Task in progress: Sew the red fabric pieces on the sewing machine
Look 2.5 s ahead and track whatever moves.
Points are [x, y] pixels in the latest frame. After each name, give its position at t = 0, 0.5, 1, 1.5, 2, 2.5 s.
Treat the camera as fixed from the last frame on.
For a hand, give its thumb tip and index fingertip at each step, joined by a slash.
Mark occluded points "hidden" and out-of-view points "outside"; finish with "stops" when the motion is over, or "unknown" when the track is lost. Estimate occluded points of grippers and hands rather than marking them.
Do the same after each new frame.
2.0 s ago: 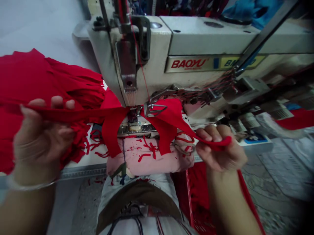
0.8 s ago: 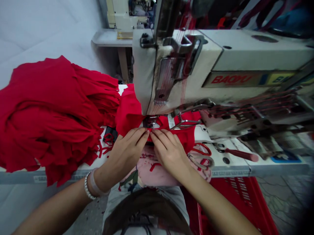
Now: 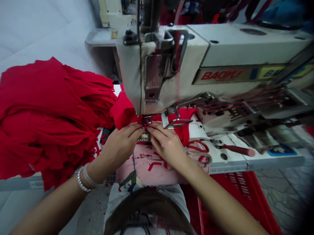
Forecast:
left hand: [137, 135]/[144, 129] [138, 137]/[145, 131] [103, 134]/[102, 133] [140, 135]/[144, 133] [137, 142]/[143, 132] [138, 141]/[145, 131]
right hand: [151, 135]/[145, 129] [148, 137]/[144, 131] [194, 151]/[193, 154] [155, 143]/[151, 136] [153, 141]/[148, 133] [150, 142]/[146, 131]

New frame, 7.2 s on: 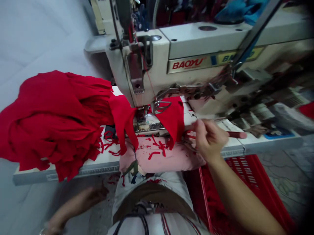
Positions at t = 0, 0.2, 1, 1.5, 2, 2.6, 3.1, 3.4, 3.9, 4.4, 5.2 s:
red fabric piece: [124, 114] [124, 114] [124, 112] [125, 110] stops
left hand: [108, 196]/[109, 195] [105, 167]/[112, 158] unknown
right hand: [197, 122]/[190, 125] [185, 135]/[184, 133] [187, 146]/[190, 142] [199, 142]/[196, 137] [149, 129]/[145, 123] [149, 132]/[145, 124] [149, 132]/[143, 124] [148, 130]/[143, 122] [147, 126]/[143, 120] [148, 125]/[143, 121] [178, 131]/[179, 131]

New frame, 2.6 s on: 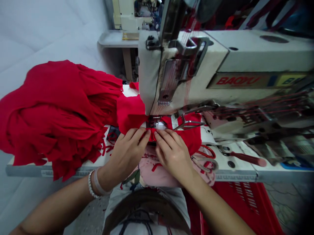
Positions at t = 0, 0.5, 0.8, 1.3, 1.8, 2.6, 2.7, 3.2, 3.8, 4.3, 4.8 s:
red fabric piece: [131, 114] [131, 114] [131, 114] [132, 113] [132, 112] [132, 112] [131, 113] [132, 106] stops
left hand: [142, 142]/[149, 131] [143, 142]/[151, 131] [142, 141]/[151, 130] [144, 138]/[151, 131] [144, 136]/[152, 129] [127, 135]/[122, 136] [120, 135]/[119, 136] [128, 121]/[129, 120] [145, 142]/[152, 132] [145, 142]/[152, 132] [145, 139]/[151, 130]
right hand: [158, 143]/[154, 134] [158, 144]/[153, 134] [157, 142]/[153, 132] [157, 137]/[152, 128] [158, 136]/[153, 130] [190, 147]/[191, 147] [200, 150]/[201, 153] [156, 143]/[152, 136] [159, 144]/[156, 134] [157, 144]/[153, 133] [155, 138]/[152, 128]

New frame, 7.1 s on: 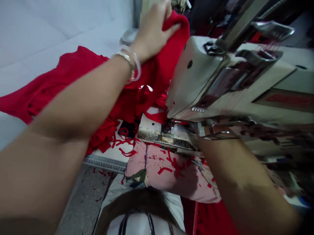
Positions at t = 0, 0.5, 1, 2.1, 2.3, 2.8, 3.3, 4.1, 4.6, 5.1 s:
red fabric piece: [164, 59] [158, 82] [151, 108] [149, 114] [155, 114] [157, 114] [151, 113] [149, 110] stops

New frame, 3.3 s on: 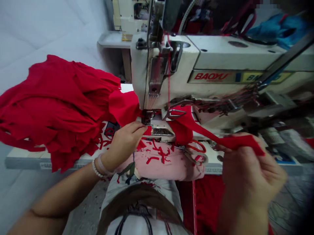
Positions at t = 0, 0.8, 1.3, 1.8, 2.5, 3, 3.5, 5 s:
red fabric piece: [125, 108] [126, 106] [125, 107] [125, 106] [129, 107] [126, 101] stops
left hand: [144, 132]/[149, 129] [142, 135]/[145, 126] [140, 134]/[146, 125] [139, 132]/[145, 125] [132, 127]/[128, 120] [98, 104]/[103, 105] [138, 133]/[145, 126] [139, 131]/[146, 124]
right hand: [238, 146]/[233, 140] [150, 136]/[148, 128] [151, 135]/[148, 126] [150, 131]/[146, 123] [167, 137]/[165, 135] [171, 134]/[170, 129] [154, 134]/[149, 124] [151, 128]/[147, 125]

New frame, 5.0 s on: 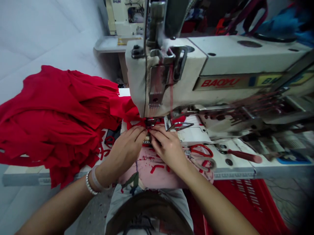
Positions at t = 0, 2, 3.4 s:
red fabric piece: [126, 110] [139, 117] hidden
red fabric piece: hidden [126, 97] [130, 114]
left hand: [141, 140]/[148, 132] [112, 106]/[117, 98] [129, 129]/[124, 128]
right hand: [153, 137]/[148, 133] [196, 116]/[190, 118] [177, 142]/[176, 137]

